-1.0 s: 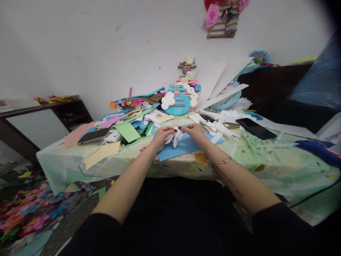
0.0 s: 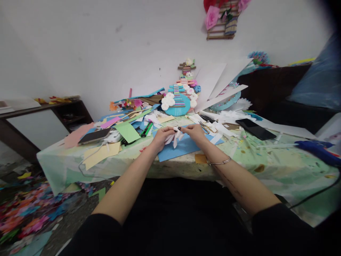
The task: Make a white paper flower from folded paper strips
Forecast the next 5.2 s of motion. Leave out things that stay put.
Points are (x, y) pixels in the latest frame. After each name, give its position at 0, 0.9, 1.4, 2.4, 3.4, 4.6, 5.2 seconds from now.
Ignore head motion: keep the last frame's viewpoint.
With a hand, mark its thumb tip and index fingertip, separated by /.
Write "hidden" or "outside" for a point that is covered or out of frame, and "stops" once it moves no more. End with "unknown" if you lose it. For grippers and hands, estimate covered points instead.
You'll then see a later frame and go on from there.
white paper flower: (175, 136) (175, 136) (175, 136) (175, 136) (170, 130) (177, 138) (176, 141)
left hand: (176, 133)/(176, 130) (176, 133)/(176, 130) (176, 133)/(176, 130) (176, 133)/(176, 130) (168, 125)/(165, 124) (179, 135)/(175, 132) (177, 134)/(176, 132)

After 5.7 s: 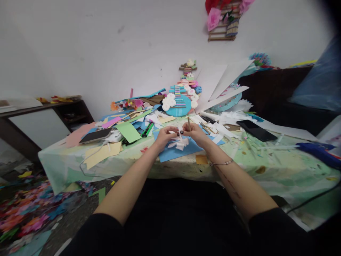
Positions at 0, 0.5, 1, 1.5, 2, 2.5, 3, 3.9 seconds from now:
white paper flower: (180, 142) (182, 141) (181, 134) (179, 141) (180, 139) (181, 139) (179, 135) (179, 143)
thin wooden stick: (189, 125) (190, 124) (199, 117) (191, 125) (195, 121) (198, 121) (201, 119) (189, 128)
left hand: (178, 136)/(178, 131) (182, 137)/(182, 137) (180, 133)/(177, 133) (178, 139)/(178, 134) (181, 137)/(182, 131) (182, 138)/(185, 136) (178, 134)/(180, 131) (179, 133)/(174, 131)
right hand: (181, 133)/(186, 132) (182, 131)/(187, 130) (185, 126)/(191, 126) (180, 134)/(184, 130) (181, 130)/(187, 129) (182, 129)/(187, 127) (184, 128)/(189, 125) (179, 134)/(181, 130)

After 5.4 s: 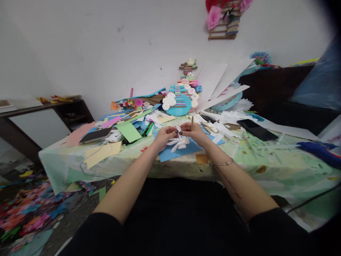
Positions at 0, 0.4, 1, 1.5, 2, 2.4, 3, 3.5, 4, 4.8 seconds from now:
thin wooden stick: (192, 124) (191, 125) (192, 124) (194, 122) (196, 120) (196, 120) (197, 118) (196, 120) (195, 120) (177, 130)
right hand: (179, 134)/(179, 129) (178, 134)/(177, 129) (179, 133)/(178, 130) (180, 131)/(179, 129) (181, 130)/(180, 130) (183, 131)/(183, 131) (183, 126)/(183, 126) (180, 132)/(183, 127) (180, 132)/(183, 127) (183, 127)/(185, 129)

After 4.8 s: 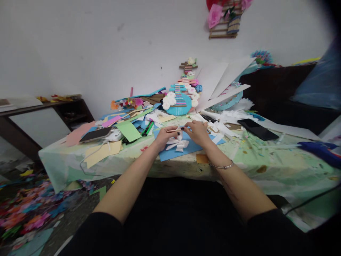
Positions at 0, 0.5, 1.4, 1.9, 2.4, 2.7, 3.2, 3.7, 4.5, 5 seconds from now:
right hand: (183, 127)/(185, 129) (184, 127)/(178, 126) (182, 127)/(177, 126) (184, 127)/(180, 127) (182, 128)/(184, 130) stops

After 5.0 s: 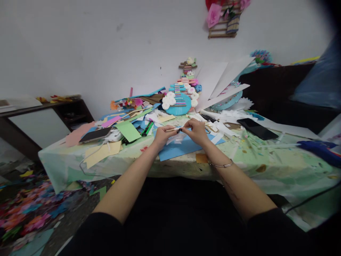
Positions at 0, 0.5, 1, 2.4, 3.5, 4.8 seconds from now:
right hand: (182, 127)/(184, 129) (182, 128)/(185, 133) (182, 129)/(183, 131) (179, 131)/(180, 134) (180, 127)/(183, 132) (177, 134)/(182, 135)

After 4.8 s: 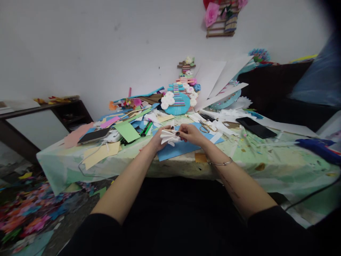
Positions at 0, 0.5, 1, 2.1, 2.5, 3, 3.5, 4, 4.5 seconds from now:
white paper flower: (170, 137) (170, 135) (170, 134) (170, 133) (171, 128) (173, 132) stops
left hand: (174, 130)/(174, 130) (175, 131)/(172, 132) (175, 131)/(173, 130) (175, 131)/(176, 129) (166, 124)/(172, 123) (176, 129)/(175, 127) (176, 131)/(175, 127) (177, 132)/(176, 129) (177, 133)/(176, 130)

